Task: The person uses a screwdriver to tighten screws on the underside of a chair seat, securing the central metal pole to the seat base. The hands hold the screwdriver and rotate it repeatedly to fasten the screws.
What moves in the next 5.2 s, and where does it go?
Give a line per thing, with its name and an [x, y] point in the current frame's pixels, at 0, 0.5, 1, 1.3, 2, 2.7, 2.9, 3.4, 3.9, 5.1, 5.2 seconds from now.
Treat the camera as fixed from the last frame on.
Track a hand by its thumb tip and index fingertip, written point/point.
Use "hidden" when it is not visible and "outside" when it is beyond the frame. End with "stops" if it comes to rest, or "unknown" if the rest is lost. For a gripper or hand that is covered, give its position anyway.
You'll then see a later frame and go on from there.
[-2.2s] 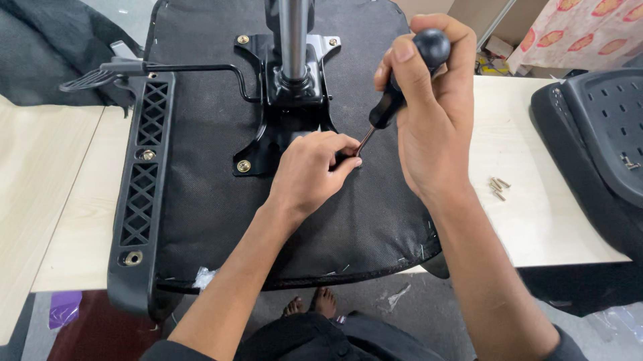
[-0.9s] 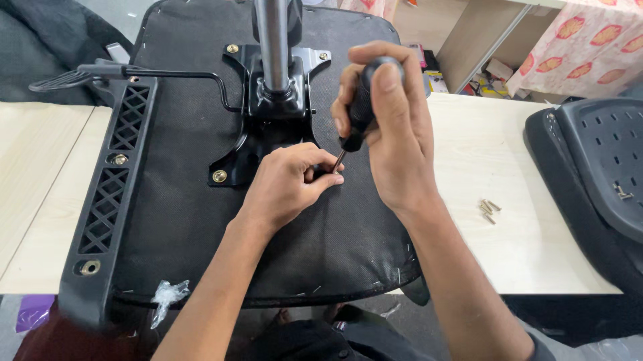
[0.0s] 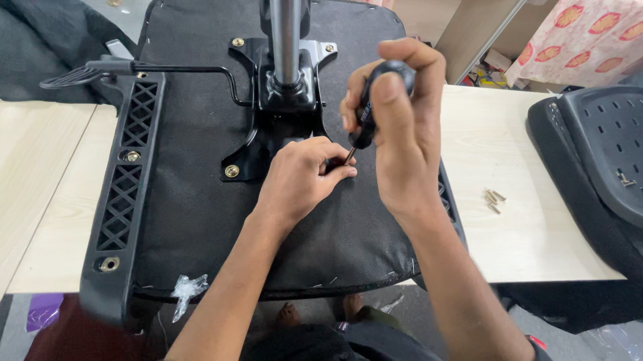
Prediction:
black-handled screwdriver: [368, 114] [365, 109] [370, 104] [373, 114] [373, 114] [378, 103] [395, 109] [401, 111] [402, 112] [387, 109] [380, 107]
right hand: [392, 80]/[380, 65] [395, 73]/[367, 66] [418, 61]/[361, 60] [387, 77]/[385, 67] [401, 87]/[389, 75] [409, 67]/[384, 62] [437, 54]/[405, 62] [441, 62]/[412, 80] [434, 60]/[404, 83] [415, 57]/[394, 81] [413, 56]/[389, 76]

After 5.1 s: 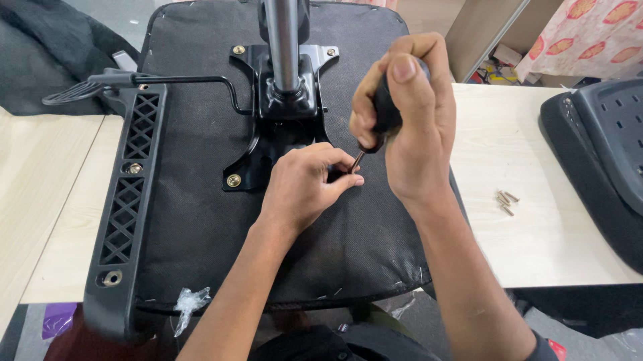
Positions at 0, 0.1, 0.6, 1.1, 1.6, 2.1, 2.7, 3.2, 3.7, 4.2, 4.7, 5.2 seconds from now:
black-handled screwdriver: [385, 114] [377, 113] [406, 112] [392, 108] [388, 117] [391, 110] [379, 110] [374, 110] [378, 108] [375, 112] stops
right hand: [413, 59]/[391, 84] [410, 59]/[386, 80] [462, 49]/[406, 90] [446, 62]/[402, 71] [426, 68]/[402, 82] [445, 61]/[402, 72] [406, 61]/[399, 62] [408, 74]/[389, 60] [426, 75]/[375, 70] [410, 76]/[392, 71] [416, 72]/[372, 72] [406, 77]/[372, 72]

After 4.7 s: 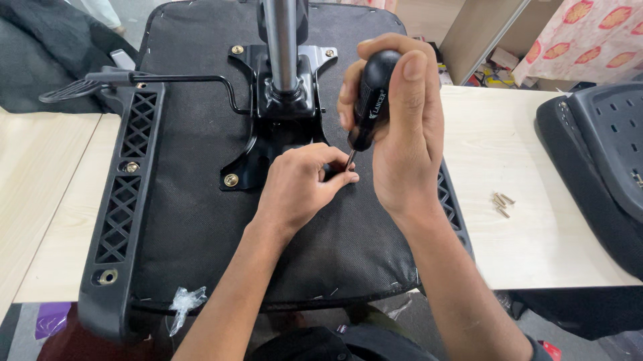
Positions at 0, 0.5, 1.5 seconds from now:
right hand: [413, 72]/[369, 71] [403, 77]/[369, 72] [401, 78]/[374, 70]

